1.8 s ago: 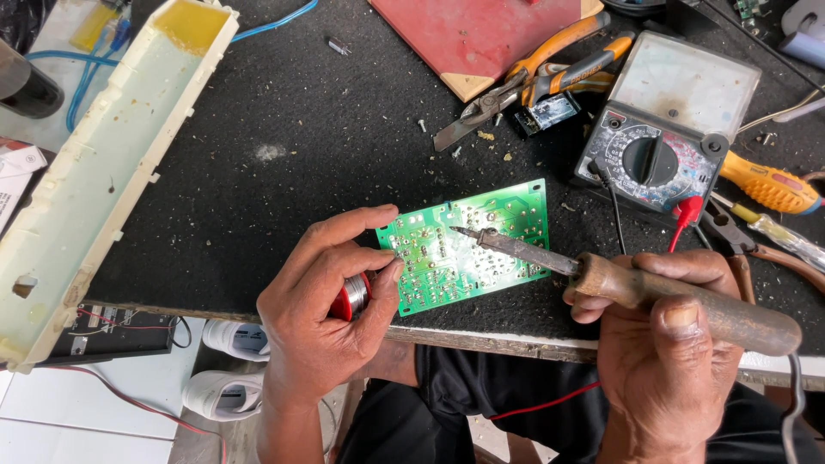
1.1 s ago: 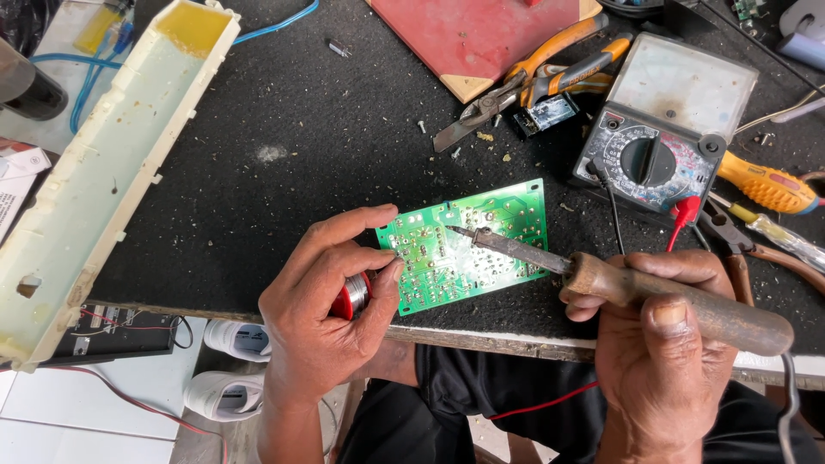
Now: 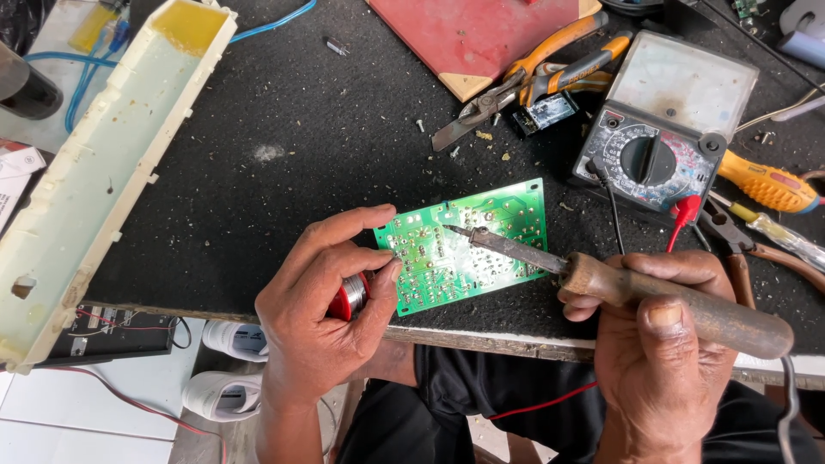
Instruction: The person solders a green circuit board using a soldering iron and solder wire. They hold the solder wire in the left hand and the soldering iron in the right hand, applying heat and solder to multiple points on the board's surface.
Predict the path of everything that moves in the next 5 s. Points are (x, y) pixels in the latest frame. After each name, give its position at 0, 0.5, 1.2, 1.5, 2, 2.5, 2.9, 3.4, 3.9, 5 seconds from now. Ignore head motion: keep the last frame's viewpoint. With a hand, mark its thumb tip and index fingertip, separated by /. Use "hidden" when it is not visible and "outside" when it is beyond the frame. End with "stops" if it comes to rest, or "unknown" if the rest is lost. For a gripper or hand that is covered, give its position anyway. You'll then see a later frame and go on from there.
wooden-handled soldering iron: (623, 287) (623, 288) (620, 289) (620, 289) (621, 289) (620, 289) (631, 288) (646, 291) (647, 294) (637, 280)
right hand: (660, 306)/(643, 269) (661, 308)/(644, 270) (657, 308)/(641, 271) (657, 308)/(639, 271) (657, 308)/(641, 271) (658, 308)/(640, 271) (675, 309)/(655, 271) (704, 319)/(678, 285) (695, 312)/(675, 281) (672, 283)/(660, 265)

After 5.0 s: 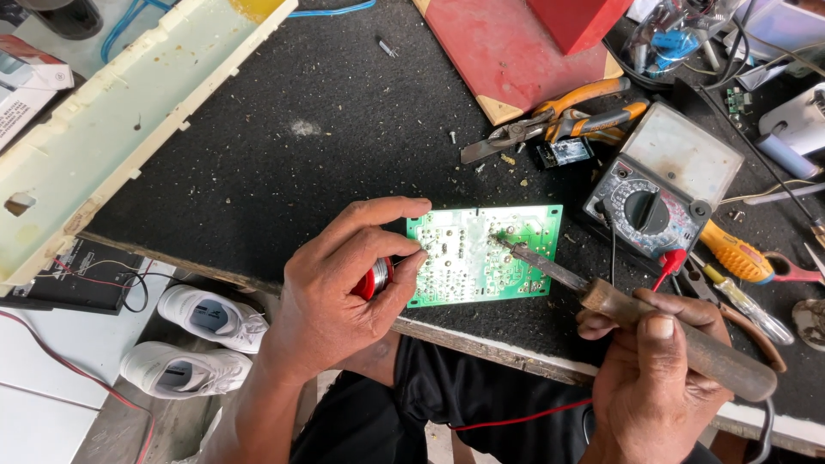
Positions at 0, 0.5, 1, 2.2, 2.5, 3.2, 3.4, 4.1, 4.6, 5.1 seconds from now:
right hand: (659, 317)/(648, 301) (659, 319)/(645, 302) (658, 319)/(643, 302) (659, 321)/(645, 303) (660, 321)/(645, 302) (660, 320)/(646, 303) (662, 321)/(651, 302) (663, 317)/(650, 302) (675, 328)/(658, 306) (660, 319)/(648, 301)

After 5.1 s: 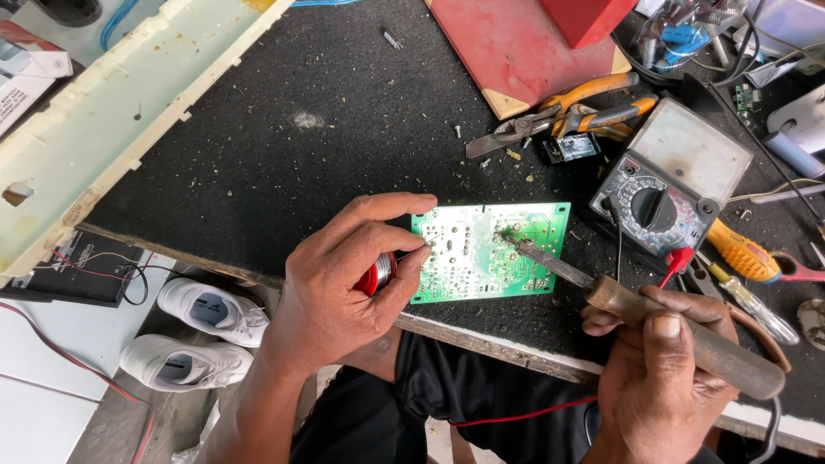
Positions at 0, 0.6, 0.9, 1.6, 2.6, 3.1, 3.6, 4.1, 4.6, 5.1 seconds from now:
wooden-handled soldering iron: (633, 307) (650, 312) (642, 312) (635, 310) stops
right hand: (666, 318)/(654, 299) (690, 330)/(677, 310) (677, 324)/(661, 305) (671, 319)/(664, 306) (666, 320)/(654, 303) (664, 321)/(651, 303) (668, 320)/(656, 301) stops

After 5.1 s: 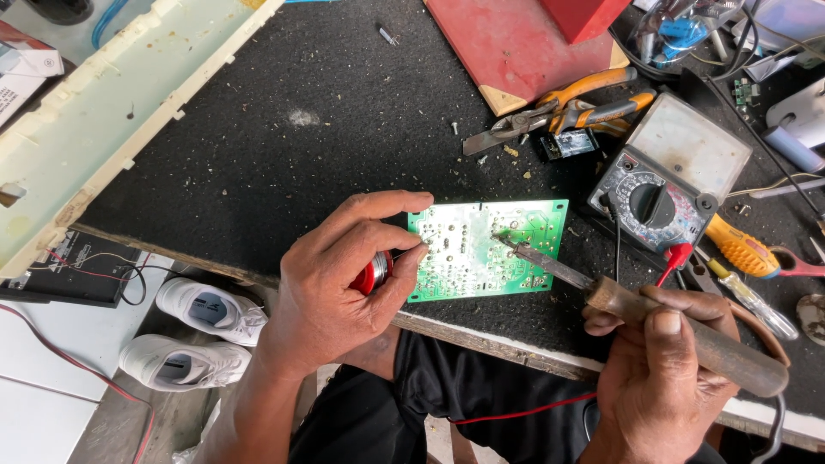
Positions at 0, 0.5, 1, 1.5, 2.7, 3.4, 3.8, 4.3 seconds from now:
wooden-handled soldering iron: (633, 308) (633, 309) (636, 307) (643, 310) (649, 306) stops
right hand: (669, 320)/(657, 301) (667, 323)/(655, 306) (672, 318)/(656, 300) (681, 324)/(663, 301) (690, 323)/(669, 303) stops

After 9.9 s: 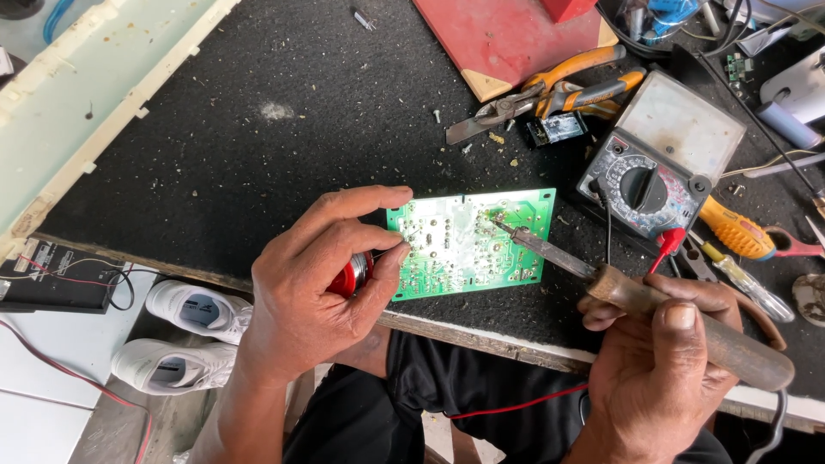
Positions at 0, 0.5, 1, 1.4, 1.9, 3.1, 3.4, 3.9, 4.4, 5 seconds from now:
wooden-handled soldering iron: (638, 298) (638, 298) (638, 296) (638, 298) (638, 298) (661, 305) (648, 301) (647, 300) (648, 301) (644, 309)
right hand: (680, 312)/(658, 291) (681, 307)/(664, 290) (681, 312)/(658, 291) (682, 311)/(664, 292) (676, 310)/(656, 289) (718, 325)/(683, 297) (699, 316)/(677, 293) (695, 316)/(667, 294) (695, 315)/(668, 296) (689, 315)/(660, 303)

